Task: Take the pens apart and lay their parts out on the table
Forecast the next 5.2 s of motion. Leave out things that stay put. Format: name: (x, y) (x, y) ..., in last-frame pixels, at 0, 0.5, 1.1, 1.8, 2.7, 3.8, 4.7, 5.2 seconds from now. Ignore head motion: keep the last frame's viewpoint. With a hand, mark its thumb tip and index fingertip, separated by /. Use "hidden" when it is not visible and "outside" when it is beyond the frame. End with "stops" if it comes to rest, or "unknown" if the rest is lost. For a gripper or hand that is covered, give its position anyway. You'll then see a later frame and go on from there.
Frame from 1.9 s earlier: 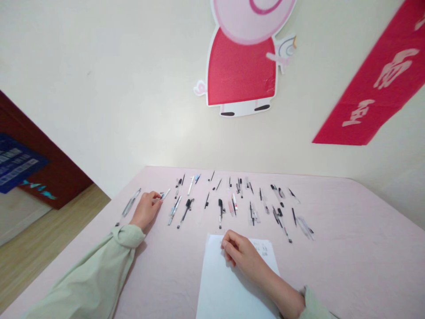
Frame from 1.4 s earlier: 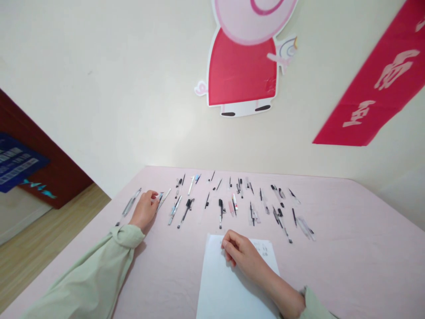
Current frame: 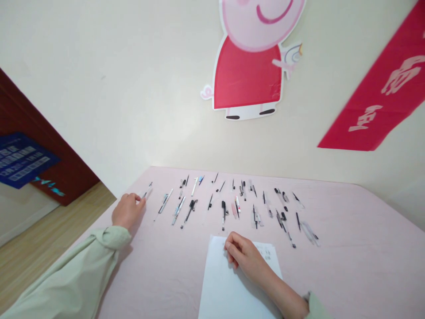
clear gel pen: (144, 196) (227, 230) (232, 222) (235, 227) (232, 226) (233, 227) (234, 223) (238, 229)
black ink refill: hidden hidden hidden hidden hidden hidden (217, 216) (203, 217)
left hand: (145, 198)/(142, 202) (226, 234)/(224, 234) (221, 226)/(220, 229) (222, 230)/(217, 241) (224, 231)/(222, 232) (226, 235)/(227, 228) (220, 215)/(221, 218) (206, 208)/(209, 215)
right hand: (226, 244)/(229, 253) (246, 220)/(241, 221) (250, 217)/(247, 221) (249, 218)/(245, 223) (248, 218)/(245, 222) (246, 220)/(243, 223) (241, 224)/(243, 228) (238, 228)/(242, 231)

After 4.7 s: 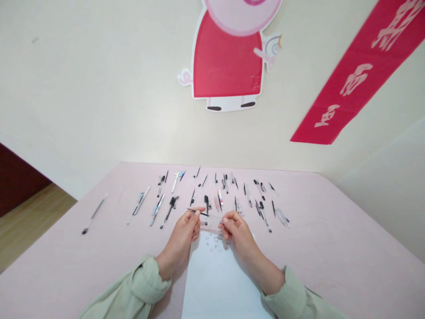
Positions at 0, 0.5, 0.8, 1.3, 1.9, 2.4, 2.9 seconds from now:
clear gel pen: (216, 218) (220, 223) (211, 232) (204, 238) (208, 227) (214, 223) (221, 232)
black ink refill: (199, 213) (183, 215) (205, 223) (209, 223) (218, 217) (219, 216) (232, 212)
left hand: (202, 211)/(203, 214) (186, 205)/(191, 213) (211, 220)/(215, 224) (209, 218)/(215, 226) (205, 217)/(209, 221) (211, 227)/(214, 221) (220, 237)/(221, 233)
right hand: (223, 218)/(225, 221) (221, 222)/(224, 224) (213, 230)/(220, 232) (213, 232)/(212, 228) (220, 222)/(220, 227) (222, 220)/(220, 220) (228, 213)/(226, 217)

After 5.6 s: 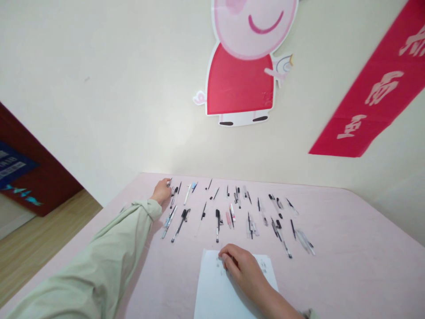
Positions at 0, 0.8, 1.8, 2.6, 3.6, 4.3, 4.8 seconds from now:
clear gel pen with black end: hidden (122, 196) (223, 236) (231, 238) (236, 254) (238, 253) (245, 241)
left hand: (174, 183)/(171, 180) (123, 196)/(127, 194) (220, 231)/(217, 234) (223, 242)/(223, 244) (234, 258)/(234, 266) (234, 257)/(235, 277) (227, 242)/(227, 251)
right hand: (225, 256)/(221, 262) (226, 256)/(222, 263) (234, 240)/(228, 251) (246, 229)/(241, 242) (228, 246)/(228, 257) (232, 246)/(231, 259) (247, 232)/(237, 239)

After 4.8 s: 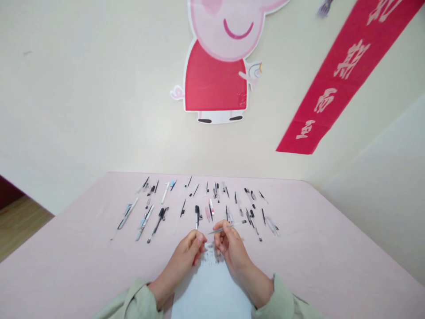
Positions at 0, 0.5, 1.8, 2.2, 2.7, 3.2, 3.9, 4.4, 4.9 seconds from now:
clear gel pen with black end: (220, 229) (214, 235) (198, 232) (197, 232) (191, 231) (195, 231) (189, 229) stops
left hand: (205, 235)/(205, 244) (207, 238)/(205, 248) (194, 226)/(200, 228) (194, 226)/(200, 229) (193, 226)/(199, 230) (195, 226)/(202, 230) (191, 225)/(196, 232) stops
right hand: (223, 223)/(215, 231) (217, 227)/(208, 236) (217, 224)/(219, 239) (216, 225)/(220, 239) (216, 227)/(220, 241) (217, 224)/(218, 240) (212, 232)/(216, 242) (215, 229)/(217, 241) (215, 233)/(214, 233)

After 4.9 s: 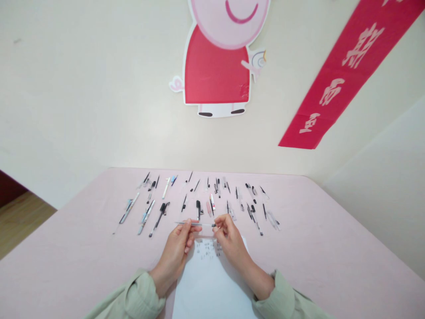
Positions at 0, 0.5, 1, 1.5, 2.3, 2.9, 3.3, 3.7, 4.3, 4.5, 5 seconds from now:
clear gel pen with black end: (189, 224) (189, 224) (190, 224) (190, 224) (188, 223) (187, 223) (186, 224) (184, 222) (190, 223) (194, 221) (217, 230)
left hand: (193, 219)/(197, 225) (193, 219)/(197, 226) (193, 219)/(197, 224) (194, 219)/(197, 225) (191, 218)/(195, 224) (191, 219)/(195, 223) (192, 222)/(194, 228) (190, 222)/(191, 229) (192, 218)/(192, 214) (195, 220)/(198, 220) (196, 223)/(200, 223)
right hand: (216, 228)/(216, 227) (216, 227)/(215, 227) (216, 225)/(216, 231) (216, 226)/(216, 230) (217, 225)/(219, 222) (213, 224)/(213, 232) (209, 231)/(210, 237) (207, 235)/(208, 239) (207, 234)/(209, 239) (213, 227)/(215, 232) (227, 214)/(227, 217)

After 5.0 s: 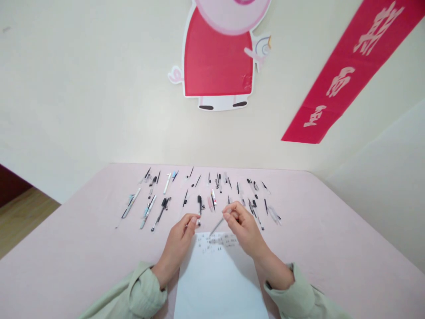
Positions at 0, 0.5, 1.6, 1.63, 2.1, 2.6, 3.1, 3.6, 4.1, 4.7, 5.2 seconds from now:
clear gel pen with black end: (218, 224) (216, 229) (160, 202) (161, 202) (201, 230) (209, 248) (213, 231) (253, 194) (245, 177) stops
black ink refill: hidden hidden (213, 214) (214, 213) (198, 220) (204, 233) (211, 220) (253, 190) (243, 173) stops
left hand: (197, 218)/(202, 218) (199, 220)/(202, 223) (163, 197)/(171, 204) (163, 197)/(171, 204) (200, 216)/(203, 222) (211, 228)/(207, 238) (203, 218)/(201, 239) (207, 222)/(201, 240) (207, 222)/(200, 239) (206, 223)/(201, 240) (202, 218)/(206, 231)
right hand: (228, 209)/(229, 212) (217, 223)/(217, 227) (220, 215)/(221, 220) (221, 214)/(222, 219) (211, 221)/(212, 228) (206, 232)/(204, 238) (208, 231)/(206, 235) (251, 196)/(247, 197) (246, 179)/(242, 178) (245, 179)/(242, 176) (237, 198)/(230, 195)

